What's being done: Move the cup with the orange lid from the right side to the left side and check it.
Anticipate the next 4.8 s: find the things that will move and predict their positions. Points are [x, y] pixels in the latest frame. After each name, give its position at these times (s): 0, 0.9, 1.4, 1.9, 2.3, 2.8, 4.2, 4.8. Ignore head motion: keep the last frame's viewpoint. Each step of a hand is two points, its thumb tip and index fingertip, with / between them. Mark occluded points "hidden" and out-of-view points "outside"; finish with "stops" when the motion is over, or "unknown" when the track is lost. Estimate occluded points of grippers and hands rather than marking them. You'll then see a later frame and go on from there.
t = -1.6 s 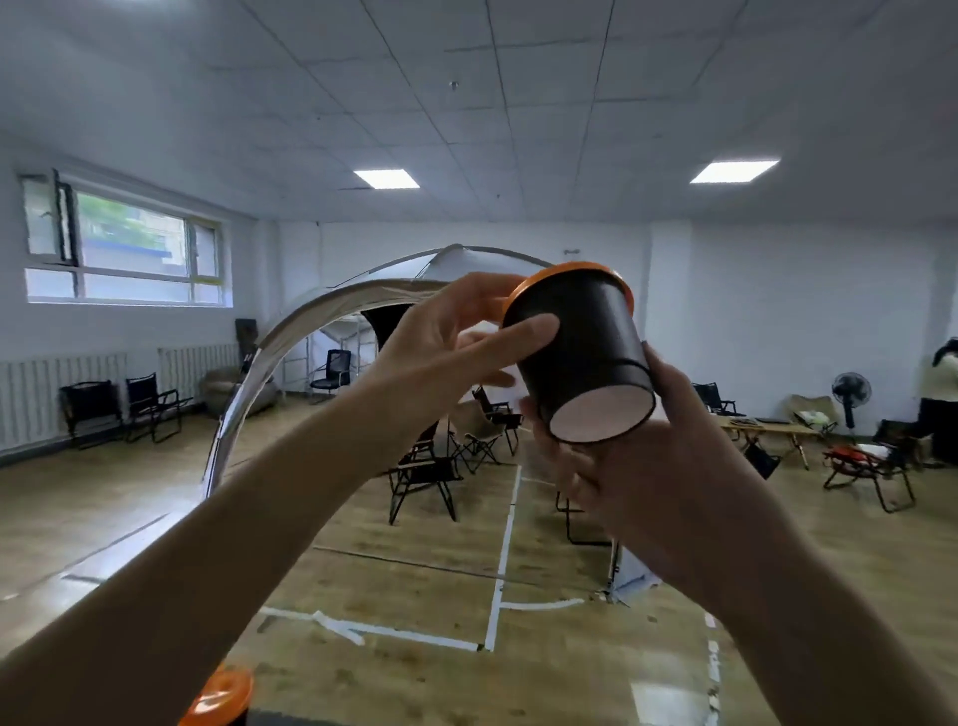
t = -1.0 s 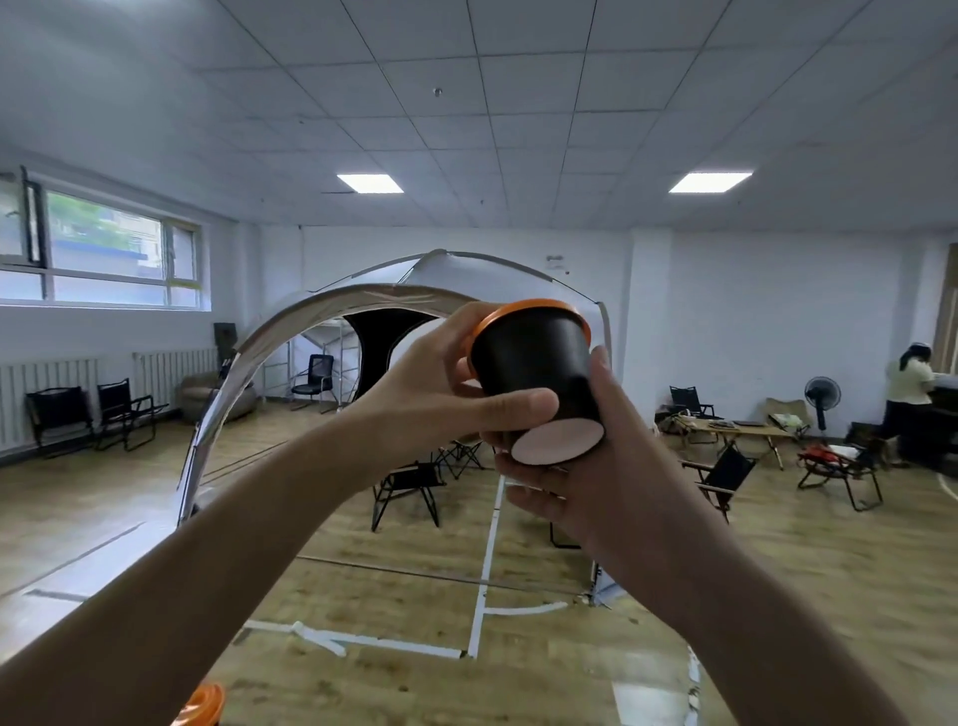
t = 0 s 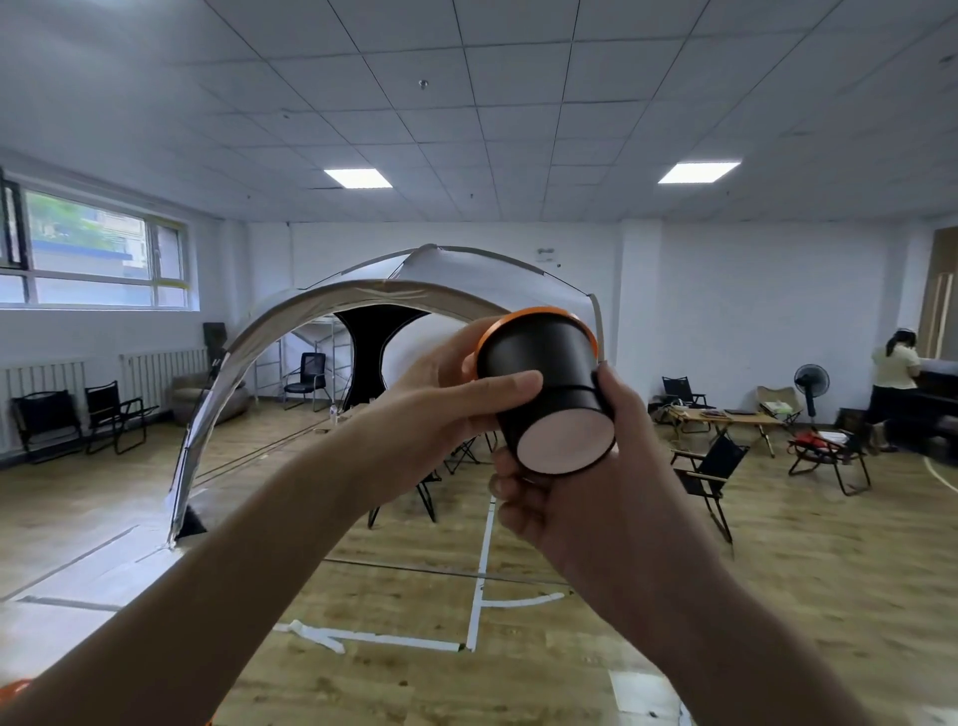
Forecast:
black paper cup with orange lid: [545, 389] [537, 405] [554, 413] [520, 456] [464, 462] [379, 518] outside outside
left hand: [538, 388]/[545, 337] [519, 384]/[540, 342] [507, 389]/[538, 369] [522, 426]/[519, 403] [450, 438]/[460, 427] [353, 491]/[402, 455] outside outside
right hand: [587, 364]/[488, 421] [585, 397]/[480, 451] [595, 396]/[494, 435] [493, 494]/[527, 468] [444, 485]/[501, 465] [329, 556]/[405, 520] outside outside

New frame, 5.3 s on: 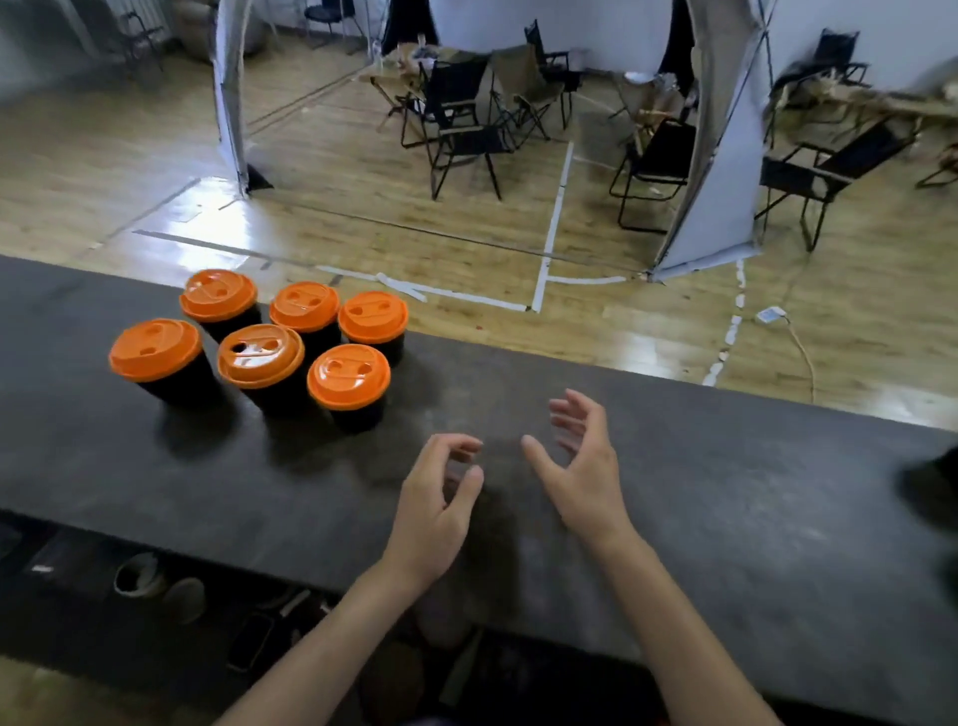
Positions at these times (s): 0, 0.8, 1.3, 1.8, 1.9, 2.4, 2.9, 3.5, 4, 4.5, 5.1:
black paper cup with orange lid: hidden outside outside outside outside [688, 484] [689, 489] [769, 517] [824, 540] [807, 535] [808, 528]
black paper cup with orange lid: outside outside outside outside outside [588, 442] [582, 449] stops
left hand: [476, 467]/[481, 449] outside outside outside outside [585, 488]/[584, 450] [591, 501]/[592, 450] [741, 532]/[755, 506] [813, 500]/[785, 468] [753, 472]/[783, 478] [768, 462]/[791, 471]
right hand: [522, 439]/[559, 393] outside outside outside outside [650, 513]/[692, 451] [637, 514]/[724, 444] [707, 541]/[766, 477] [772, 578]/[814, 509] [773, 569]/[802, 516] [773, 564]/[801, 505]

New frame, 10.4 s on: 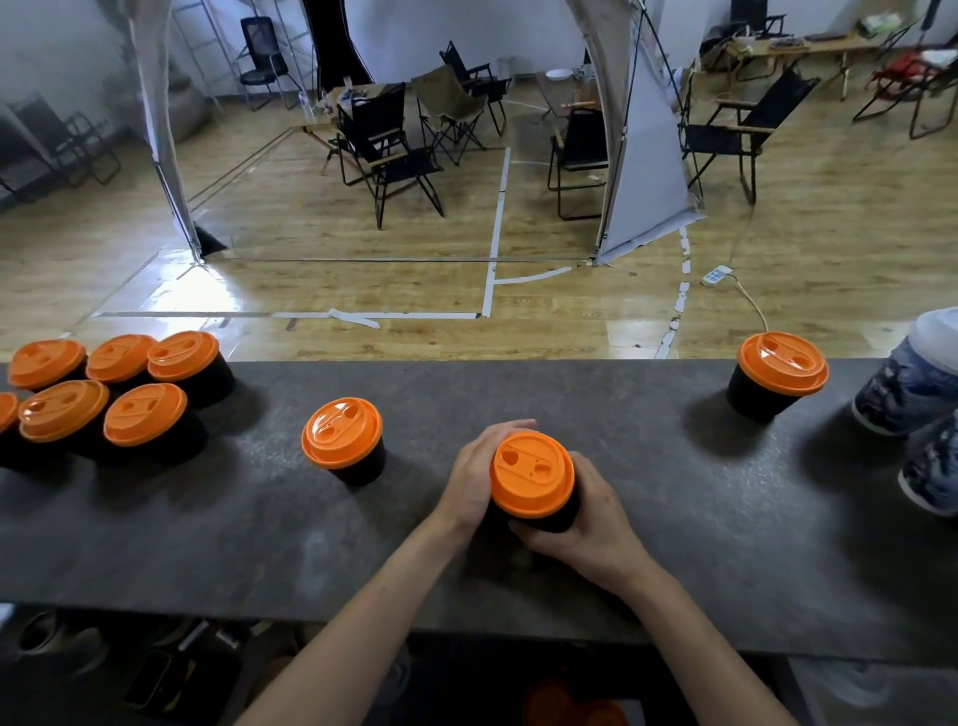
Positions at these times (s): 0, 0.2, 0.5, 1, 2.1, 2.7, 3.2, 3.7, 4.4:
black paper cup with orange lid: [534, 481] [535, 475] [535, 477] [537, 477] [539, 285] [580, 257] [640, 222] [678, 195] [591, 186]
left hand: [502, 428]/[534, 429] [498, 432]/[534, 434] [502, 429]/[536, 428] [506, 426]/[537, 427] [520, 253]/[545, 210] [561, 174]/[584, 175] [518, 111]/[563, 56] [517, 159]/[574, 37] [478, 87]/outside
right hand: [513, 524]/[535, 457] [502, 524]/[538, 449] [504, 526]/[536, 444] [506, 522]/[538, 450] [573, 253]/[484, 320] [630, 171]/[476, 286] [772, 99]/[507, 292] [739, 124]/[490, 262] [710, 97]/[478, 256]

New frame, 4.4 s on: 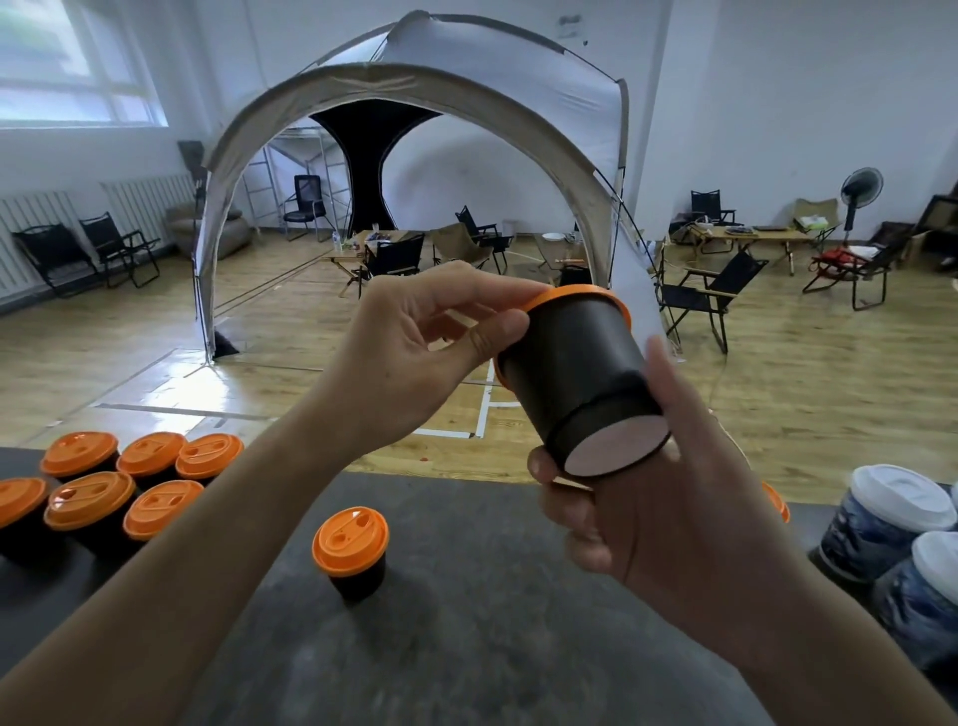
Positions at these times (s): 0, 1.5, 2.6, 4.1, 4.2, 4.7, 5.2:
black paper cup with orange lid: [581, 380] [558, 359] [559, 399] [523, 449] [505, 447] [349, 459] outside
left hand: [517, 320]/[537, 277] [549, 325]/[558, 297] [528, 372]/[558, 345] [479, 440]/[542, 444] [442, 440]/[518, 443] [323, 424]/[360, 430] [37, 604]/outside
right hand: [640, 351]/[512, 413] [611, 364]/[498, 401] [605, 377]/[499, 440] [486, 459]/[548, 398] [464, 459]/[517, 393] [317, 510]/[386, 447] [132, 608]/[163, 554]

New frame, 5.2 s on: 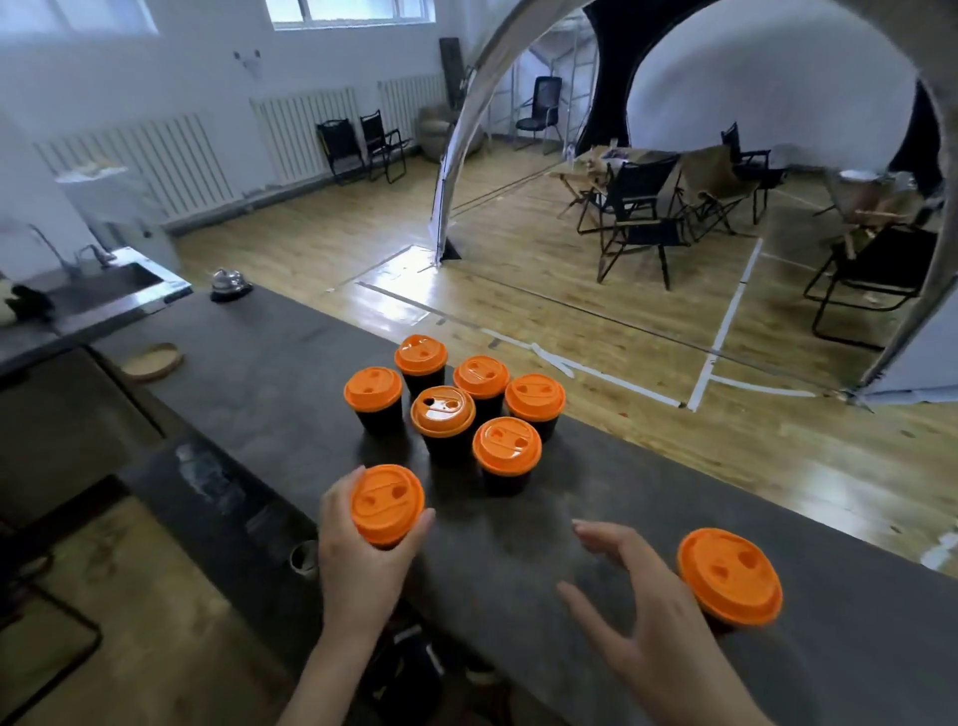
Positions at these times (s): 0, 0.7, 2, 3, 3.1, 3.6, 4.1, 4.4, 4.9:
black paper cup with orange lid: [388, 509] [321, 439] hidden hidden hidden hidden hidden hidden hidden
black paper cup with orange lid: [726, 582] [715, 583] [811, 675] [802, 676] [793, 677] [803, 681] [796, 676] [795, 669] [799, 663]
left hand: [440, 520]/[369, 465] [348, 447]/[275, 426] [814, 611]/[852, 656] [804, 600]/[842, 626] [808, 594]/[852, 631] [807, 600]/[839, 656] [805, 606]/[843, 638] [815, 604]/[841, 641] [808, 597]/[847, 643]
right hand: [561, 596]/[568, 533] [675, 551]/[685, 516] outside/[880, 667] [797, 712]/[865, 666] [797, 718]/[849, 659] [787, 716]/[848, 643] [797, 717]/[846, 650] [798, 715]/[856, 652] [792, 714]/[862, 647]

